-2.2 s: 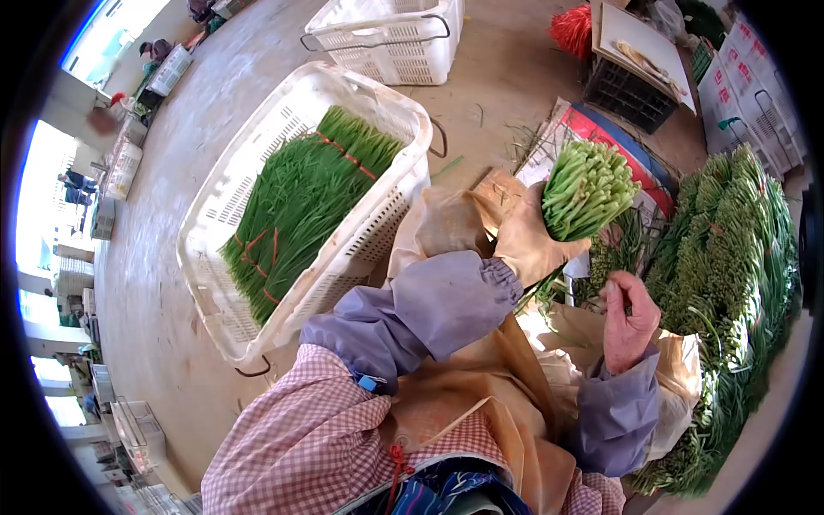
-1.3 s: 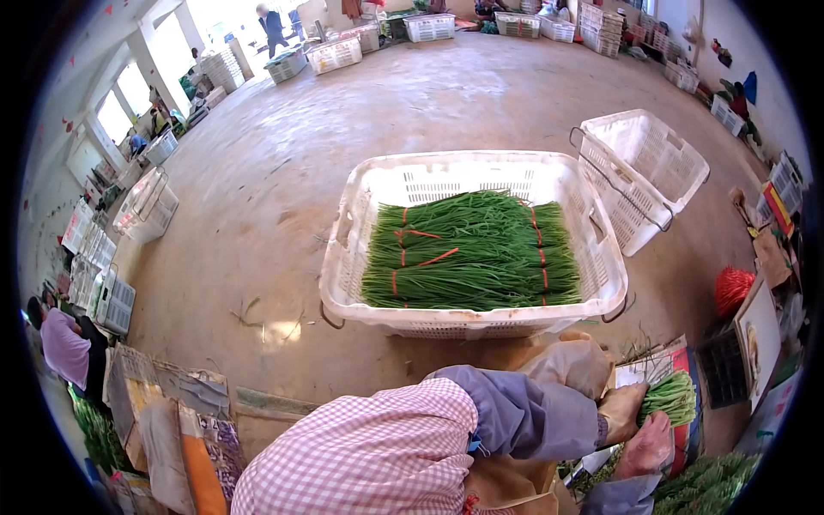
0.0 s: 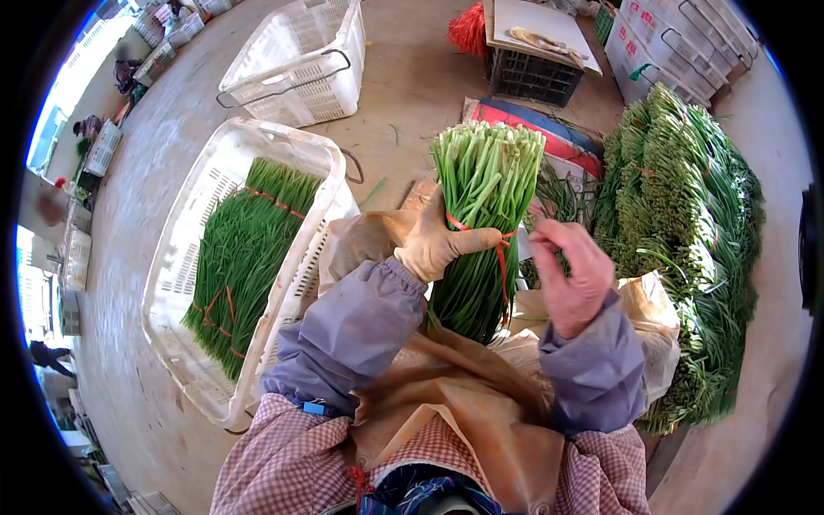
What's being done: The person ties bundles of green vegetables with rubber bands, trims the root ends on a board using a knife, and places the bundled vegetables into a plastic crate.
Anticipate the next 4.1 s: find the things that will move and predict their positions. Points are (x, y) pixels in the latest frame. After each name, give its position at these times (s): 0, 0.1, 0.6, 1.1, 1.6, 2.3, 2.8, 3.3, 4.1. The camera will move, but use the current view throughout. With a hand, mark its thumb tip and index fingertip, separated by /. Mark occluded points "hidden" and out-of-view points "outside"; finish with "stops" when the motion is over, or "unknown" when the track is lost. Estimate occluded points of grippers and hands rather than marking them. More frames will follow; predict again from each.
green chive bundle with red tie: (482, 225) (484, 224) (485, 228) (498, 213) (496, 216) (504, 205) (485, 222) (467, 224) (506, 205)
broad steel cleaver knife: (523, 245) (523, 245) (523, 245) (523, 245) (523, 245) (517, 250) (518, 228) (523, 212) (539, 246)
left hand: (498, 240)/(484, 183) (503, 244)/(484, 185) (504, 250)/(490, 178) (516, 253)/(476, 170) (509, 252)/(466, 171) (512, 232)/(494, 169) (488, 247)/(482, 210) (466, 243)/(455, 212) (517, 226)/(500, 175)
right hand: (529, 244)/(540, 218) (512, 235)/(522, 217) (541, 333)/(540, 325) (578, 255)/(580, 259) (529, 267)/(532, 272) (525, 254)/(529, 248) (526, 260)/(536, 247) (521, 246)/(524, 227) (586, 179)/(580, 178)

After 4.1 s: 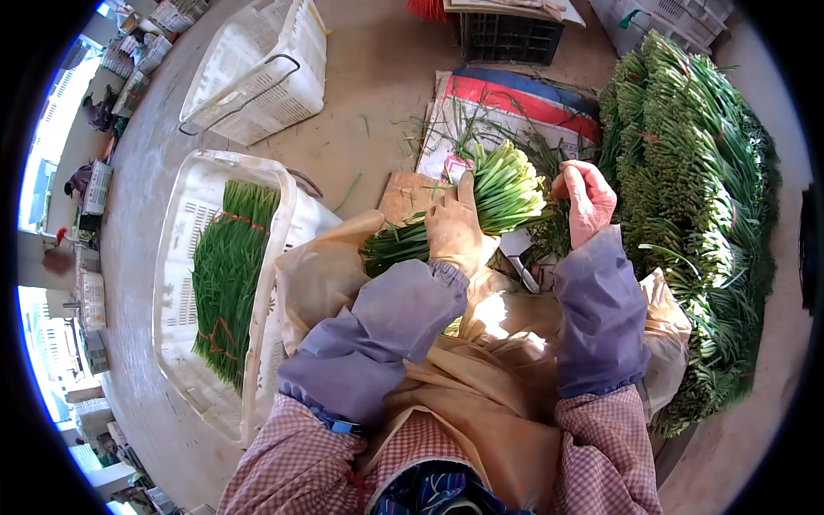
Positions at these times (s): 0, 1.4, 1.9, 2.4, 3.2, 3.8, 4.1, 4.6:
green chive bundle with red tie: (474, 206) (425, 283) (443, 282) (441, 276) (461, 248) (461, 239) (466, 241) (479, 246)
left hand: (490, 229)/(462, 172) (437, 319)/(443, 229) (457, 305)/(453, 219) (452, 311)/(435, 203) (462, 319)/(425, 186) (469, 255)/(454, 191) (454, 250)/(469, 205) (492, 288)/(457, 210)
right hand: (567, 169)/(560, 167) (435, 256)/(437, 234) (467, 246)/(473, 225) (603, 180)/(599, 210) (452, 305)/(461, 251) (494, 269)/(510, 218) (517, 269)/(514, 252) (499, 269)/(496, 261)

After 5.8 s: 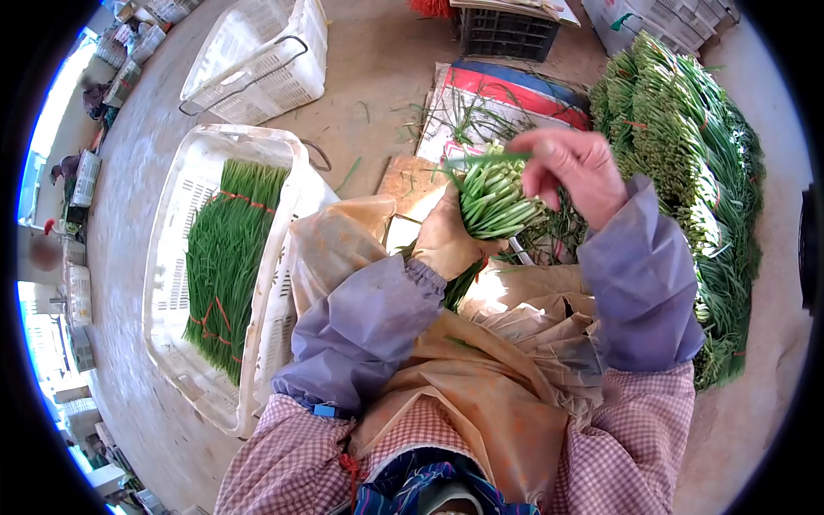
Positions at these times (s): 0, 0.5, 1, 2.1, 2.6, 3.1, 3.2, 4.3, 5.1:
green chive bundle with red tie: (489, 210) (474, 211) (443, 231) (357, 228) (190, 191) (185, 277) (185, 268) (280, 231) (273, 212)
left hand: (508, 230)/(485, 184) (488, 233)/(470, 165) (380, 229)/(445, 176) (305, 227)/(334, 135) (226, 345)/(209, 328) (255, 357)/(224, 328) (253, 358)/(224, 329) (280, 216)/(264, 200) (275, 175)/(253, 149)
right hand: (537, 140)/(512, 141) (557, 167)/(565, 108) (558, 297)/(560, 268) (431, 299)/(455, 210) (301, 138)/(238, 103) (208, 241)/(177, 241) (211, 228)/(179, 226) (335, 272)/(328, 261) (458, 154)/(452, 153)

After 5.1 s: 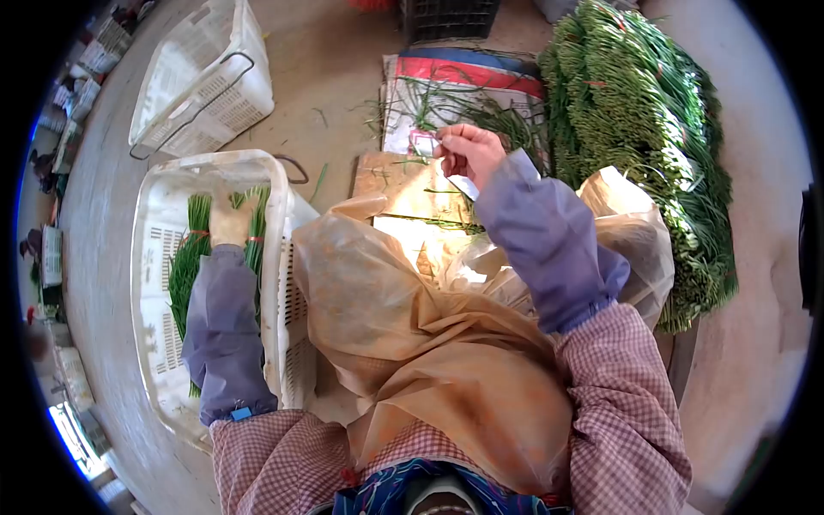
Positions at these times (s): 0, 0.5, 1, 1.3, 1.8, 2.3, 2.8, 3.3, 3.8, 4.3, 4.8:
green chive bundle with red tie: (255, 238) (258, 298) (258, 298) (258, 298) hidden hidden hidden hidden hidden hidden hidden
green chive bundle with red tie: hidden hidden hidden hidden hidden (730, 223) (716, 191) (712, 193) (715, 187) (746, 165) (679, 42)
left hand: (250, 199)/(220, 176) (606, 269)/(602, 250) (713, 235)/(706, 227) (703, 309)/(703, 296) (607, 210)/(600, 193) (543, 202)/(538, 191) (530, 209)/(522, 201) (534, 231)/(529, 226) (527, 240)/(519, 235) (578, 185)/(573, 174) (753, 115)/(720, 59)
right hand: (441, 139)/(435, 139) (496, 115)/(491, 116) (534, 87)/(528, 89) (597, 34)/(592, 34) (734, 96)/(731, 91) (758, 255)/(757, 254) (718, 194)/(720, 198) (706, 176)/(703, 186) (711, 173)/(704, 181) (752, 163)/(763, 172) (688, 133)/(712, 110)

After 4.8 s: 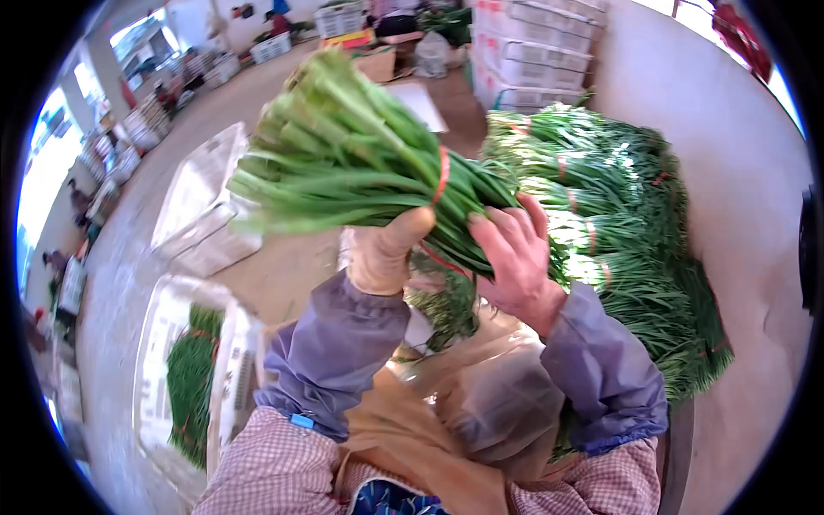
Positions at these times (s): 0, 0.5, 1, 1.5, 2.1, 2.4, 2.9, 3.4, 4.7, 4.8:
green chive bundle with red tie: (399, 174) (243, 386) (263, 389) (285, 375) (295, 376) (297, 374) (294, 387) (297, 389) (291, 381) (291, 381)
left hand: (429, 216)/(427, 161) (202, 407)/(201, 367) (230, 430)/(225, 384) (282, 410)/(240, 346) (274, 388)/(247, 343) (285, 393)/(252, 344) (274, 391)/(260, 351) (278, 393)/(262, 353) (263, 373)/(257, 355) (264, 372)/(255, 351)
right hand: (468, 258)/(470, 221) (299, 363)/(276, 348) (297, 363)/(278, 348) (365, 296)/(361, 282) (387, 282)/(383, 283) (307, 350)/(301, 342) (302, 385)/(300, 380) (285, 369)/(285, 362) (310, 427)/(292, 412) (309, 426)/(292, 409)

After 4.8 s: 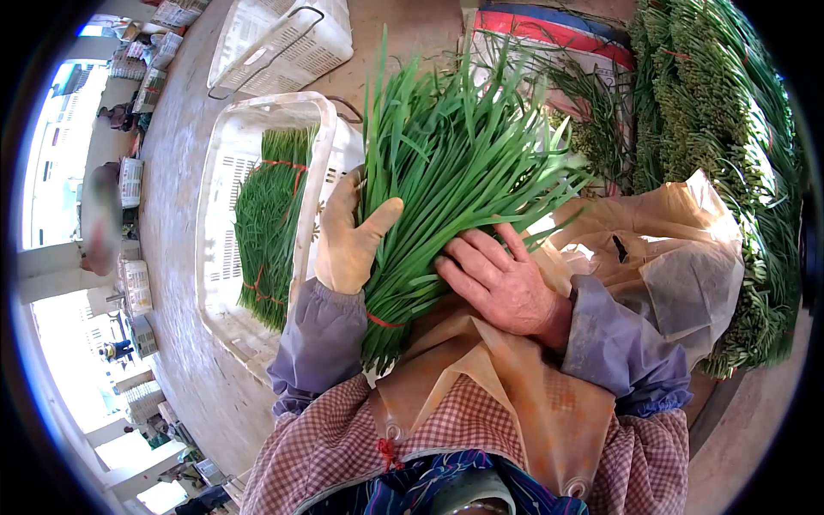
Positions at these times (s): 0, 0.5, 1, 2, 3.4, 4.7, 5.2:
green chive bundle with red tie: (431, 212) (427, 213) (420, 215) (407, 206) (442, 213) (434, 228) (436, 218)
left hand: (402, 201)/(381, 168) (427, 208)/(383, 126) (393, 205)/(378, 156) (368, 214)/(370, 162) (393, 231)/(397, 174) (392, 237)/(393, 175) (376, 225)/(377, 165)
right hand: (468, 288)/(447, 262) (457, 267)/(443, 235) (473, 292)/(460, 256) (457, 270)/(446, 231) (598, 14)/(590, 16) (468, 95)/(474, 87) (625, 109)/(621, 93)

